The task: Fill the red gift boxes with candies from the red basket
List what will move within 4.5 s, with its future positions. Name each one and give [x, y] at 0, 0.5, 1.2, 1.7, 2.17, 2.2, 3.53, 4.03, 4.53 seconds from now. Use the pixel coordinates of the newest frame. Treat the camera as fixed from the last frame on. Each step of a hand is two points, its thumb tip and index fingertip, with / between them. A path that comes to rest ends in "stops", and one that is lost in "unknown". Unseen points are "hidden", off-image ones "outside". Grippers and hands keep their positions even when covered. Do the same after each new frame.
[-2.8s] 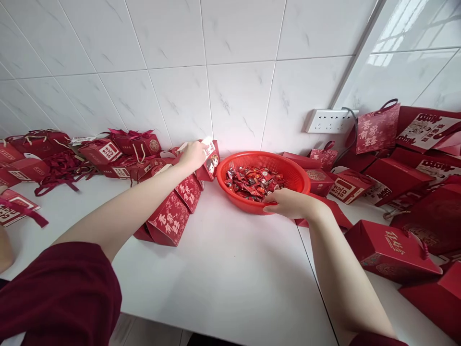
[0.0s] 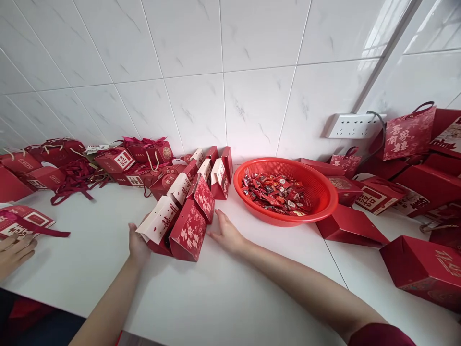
plain red gift box: hidden hidden [135, 202] [131, 199] hidden hidden [222, 193] [230, 198] [214, 198]
red floral gift box with gold characters: [188, 231] [188, 231] [196, 236] stops
left hand: [134, 220]/[156, 207] [161, 229]/[162, 217] [155, 255]/[142, 245] [120, 190]/[113, 185] unknown
right hand: [210, 234]/[214, 211] [208, 222]/[211, 206] [206, 220]/[209, 216] [211, 219]/[210, 217] [296, 163]/[289, 163] [303, 162]/[297, 162] unknown

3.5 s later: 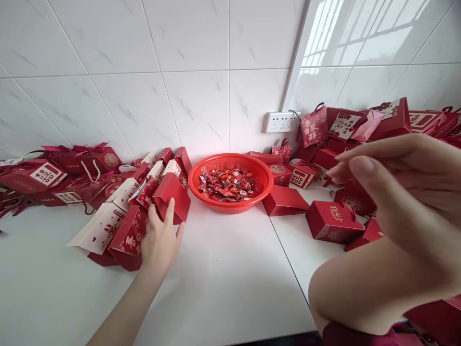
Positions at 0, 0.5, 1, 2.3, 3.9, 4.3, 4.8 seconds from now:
red gift box with oval window: [285, 201] [285, 201] [285, 201] [285, 201] hidden [217, 242] [224, 233]
left hand: [182, 221]/[173, 200] [116, 219]/[83, 198] [124, 268]/[63, 252] [149, 279]/[132, 248] [182, 218]/[193, 216] [209, 215]/[224, 224] [209, 236]/[215, 242]
right hand: [348, 162]/[331, 159] [207, 226]/[203, 215] [173, 230]/[182, 202] [305, 163]/[301, 165] unknown

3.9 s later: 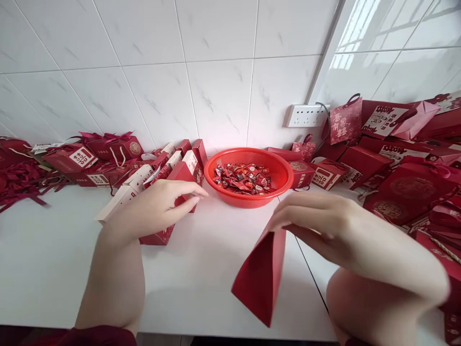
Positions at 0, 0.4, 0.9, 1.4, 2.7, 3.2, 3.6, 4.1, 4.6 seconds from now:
red gift box with oval window: hidden [228, 228] [235, 218] [242, 231] [244, 214] [244, 217] [242, 219] [240, 234] [241, 232]
left hand: [198, 197]/[208, 197] [224, 199]/[239, 209] [223, 219]/[229, 226] [235, 243]/[245, 241] [252, 209]/[245, 197] [252, 212]/[244, 197] [247, 215]/[243, 202] [233, 254]/[233, 237] [233, 252]/[235, 239]

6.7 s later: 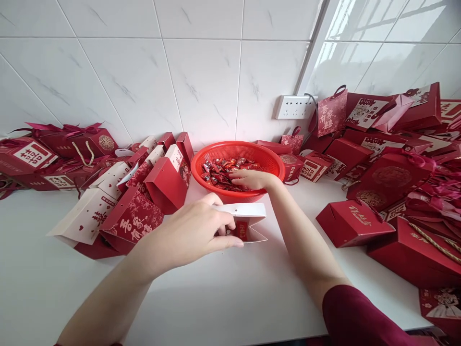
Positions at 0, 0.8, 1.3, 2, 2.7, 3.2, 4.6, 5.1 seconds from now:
red gift box with oval window: [241, 223] [232, 219] stops
red snack packet with black character: hidden [219, 162] [216, 180] [225, 185] [223, 184] [223, 190] [216, 193] [238, 172]
left hand: [243, 241]/[230, 243] [218, 170]/[218, 166] [216, 171]/[215, 178] [223, 182]/[227, 188] [227, 190]/[230, 195] [219, 180]/[219, 187] [217, 176]/[232, 208] [213, 176]/[226, 190]
right hand: [234, 184]/[228, 186] [234, 168]/[245, 158] [218, 194]/[213, 199] [225, 182]/[228, 184] [224, 178]/[229, 180] [222, 186]/[239, 189] [227, 187]/[234, 181] [251, 164]/[254, 161]

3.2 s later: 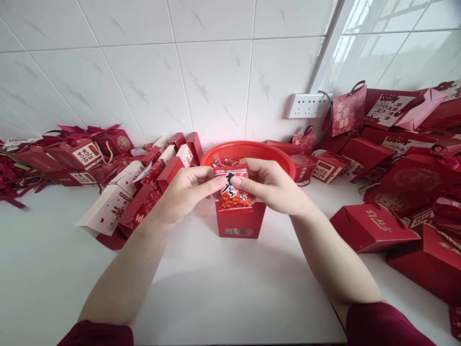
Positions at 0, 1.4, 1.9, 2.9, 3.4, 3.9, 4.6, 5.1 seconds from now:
red gift box with oval window: [240, 217] [240, 217] [240, 217] [237, 222] [259, 256] [262, 247] [257, 234] [239, 208]
red snack packet with black character: [233, 188] [226, 191] [247, 170] hidden hidden hidden hidden hidden
left hand: [228, 178]/[228, 185] [227, 174]/[241, 205] [222, 174]/[235, 189] [232, 209]/[220, 213] [240, 274]/[252, 267] [245, 262]/[256, 259] [241, 243]/[252, 246] [233, 198]/[238, 199]
right hand: [231, 184]/[248, 187] [237, 185]/[243, 179] [261, 163]/[263, 160] [240, 201]/[240, 211] [255, 184]/[255, 188] [246, 193]/[247, 196] [250, 190]/[245, 191] [253, 166]/[246, 152]

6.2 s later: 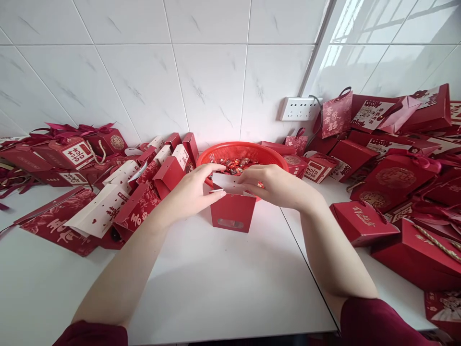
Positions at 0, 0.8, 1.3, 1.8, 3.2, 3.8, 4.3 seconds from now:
red gift box with oval window: [233, 206] [233, 208] [232, 208] [226, 265] [165, 227] [164, 219] [162, 214]
left hand: [223, 189]/[228, 170] [224, 194]/[233, 184] [228, 190]/[228, 196] [220, 248]/[201, 268] [153, 210]/[147, 228] [156, 199]/[149, 211] [51, 209]/[9, 197]
right hand: [245, 184]/[238, 189] [251, 187]/[243, 192] [249, 191]/[248, 194] [258, 224]/[248, 225] [280, 199]/[275, 197] [277, 197]/[274, 197] [289, 196]/[283, 196]

